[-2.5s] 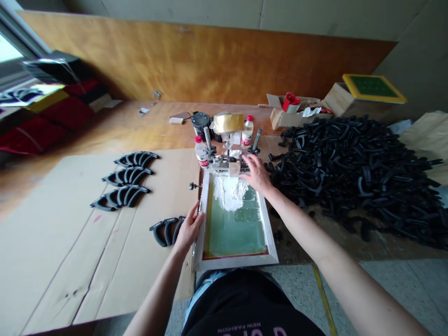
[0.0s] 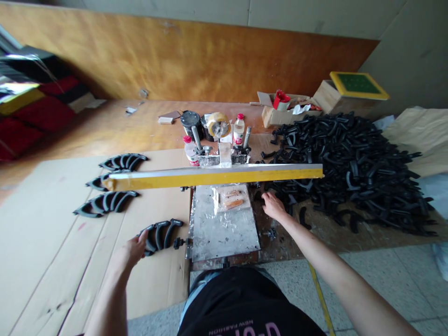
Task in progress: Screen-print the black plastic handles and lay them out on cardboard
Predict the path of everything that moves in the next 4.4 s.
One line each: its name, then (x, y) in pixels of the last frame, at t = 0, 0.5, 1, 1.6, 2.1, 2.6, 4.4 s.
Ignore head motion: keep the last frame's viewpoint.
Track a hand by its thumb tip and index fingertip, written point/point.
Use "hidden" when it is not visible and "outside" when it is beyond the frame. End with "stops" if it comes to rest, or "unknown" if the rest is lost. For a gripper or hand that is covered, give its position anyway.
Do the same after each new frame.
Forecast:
screen-printing frame with yellow edge: (218, 173) (222, 172) (228, 211) (228, 215) (228, 215) (231, 176) (227, 204)
small wooden squeegee: (225, 153) (225, 153) (225, 153) (225, 201) (225, 195) (222, 156) (222, 156)
black plastic handle: (263, 193) (229, 198) hidden hidden hidden (121, 259) (121, 259)
right hand: (265, 204)/(262, 199) (237, 201)/(232, 199) (254, 182)/(250, 182) (231, 201)/(228, 204) (225, 199)/(221, 198) (251, 171)/(250, 171) unknown

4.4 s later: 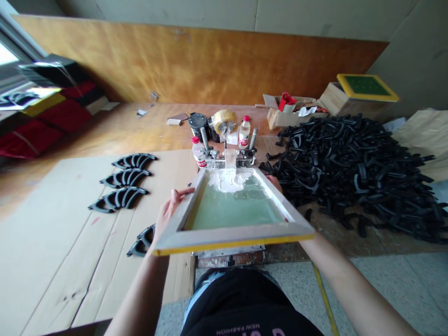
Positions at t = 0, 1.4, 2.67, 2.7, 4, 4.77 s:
screen-printing frame with yellow edge: (232, 203) (234, 211) (255, 159) stops
nested bunch of black plastic handles: (143, 241) (143, 241) (99, 247) (97, 247) (99, 236) (107, 234)

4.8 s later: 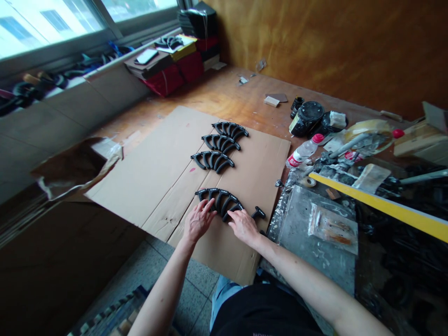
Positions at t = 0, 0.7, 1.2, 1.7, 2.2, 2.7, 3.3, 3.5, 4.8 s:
screen-printing frame with yellow edge: (380, 198) (380, 198) (380, 198) (380, 198) (333, 195) (305, 238) (308, 239) (310, 234) (326, 193)
small wooden squeegee: (370, 178) (370, 178) (370, 178) (370, 178) (370, 178) (355, 197) (349, 236) (358, 212) (380, 185)
nested bunch of black plastic handles: (221, 201) (206, 180) (214, 187) stops
black plastic handle: hidden hidden (408, 290) (377, 243) (336, 227) hidden hidden hidden hidden
left hand: (215, 212)/(213, 200) (214, 194)/(206, 185) unknown
right hand: (230, 223)/(227, 213) (242, 228)/(238, 216) (418, 296)/(416, 289) (377, 256)/(378, 249) (347, 241)/(341, 230) (359, 205)/(360, 191) (352, 239)/(346, 238) (355, 221)/(356, 209) (404, 269)/(404, 262)

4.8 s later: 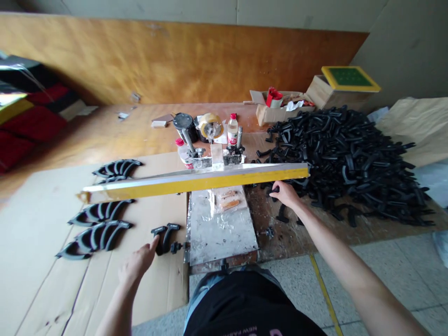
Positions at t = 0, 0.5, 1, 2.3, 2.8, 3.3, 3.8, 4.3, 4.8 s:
screen-printing frame with yellow edge: (210, 177) (215, 179) hidden (220, 175) (211, 176) (211, 176) (217, 172) (221, 182) (224, 217)
small wooden squeegee: (217, 156) (217, 156) (218, 172) (216, 156) stops
black plastic handle: (271, 190) (221, 198) hidden (225, 198) (189, 220) (150, 245) (148, 246) (145, 246) (142, 246)
black plastic handle: hidden hidden hidden hidden hidden (257, 185) (220, 202) (219, 202) hidden
right hand: (270, 195)/(269, 191) (230, 201)/(226, 204) (221, 178)/(217, 171) (238, 189)/(236, 182) (255, 191)/(253, 193) (258, 187)/(258, 185) (225, 208)/(222, 210) (221, 207)/(216, 203) (237, 170)/(238, 155)

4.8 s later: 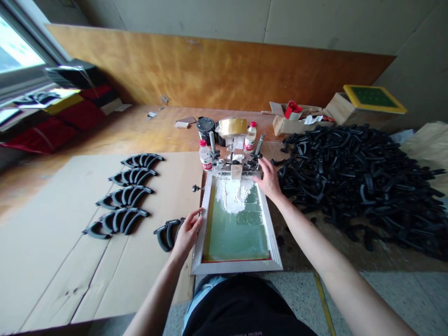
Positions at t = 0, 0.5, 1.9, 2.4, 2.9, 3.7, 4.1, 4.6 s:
screen-printing frame with yellow edge: (236, 219) (236, 219) (227, 176) (227, 176) (235, 210) (235, 219) (236, 222) (239, 174)
small wooden squeegee: (237, 172) (240, 199) (238, 160) (238, 160) (238, 160) (237, 195) (236, 170) (237, 162)
black plastic handle: hidden hidden (184, 237) (153, 243) stops
black plastic handle: hidden hidden (266, 198) (246, 199) hidden hidden hidden (239, 200)
left hand: (204, 217)/(203, 212) (206, 219)/(205, 214) (178, 229)/(185, 239) unknown
right hand: (255, 175)/(257, 162) (242, 204)/(240, 207) (267, 207)/(259, 205) (249, 205)/(246, 200) (261, 189)/(257, 187) (239, 201)/(236, 203) (236, 177)/(232, 162) (244, 205)/(243, 199)

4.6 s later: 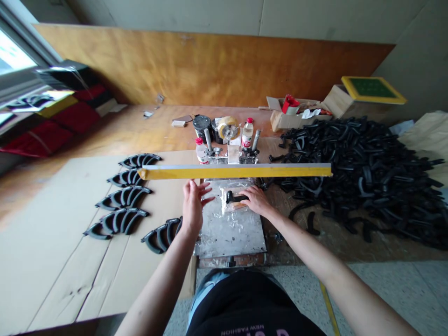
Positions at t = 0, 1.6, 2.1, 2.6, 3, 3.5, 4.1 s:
screen-printing frame with yellow edge: (234, 171) (234, 197) (236, 205) (236, 208) (232, 215) (233, 215) (238, 203)
small wooden squeegee: (233, 155) (233, 155) (233, 155) (233, 155) (234, 176) (235, 197) (234, 158)
black plastic handle: (237, 197) (136, 251) stops
left hand: (197, 183)/(202, 180) (179, 185)/(195, 186) (183, 192)/(196, 194) (185, 195)/(197, 198) (203, 217)/(201, 209) (203, 217)/(202, 211) (181, 190)/(196, 188)

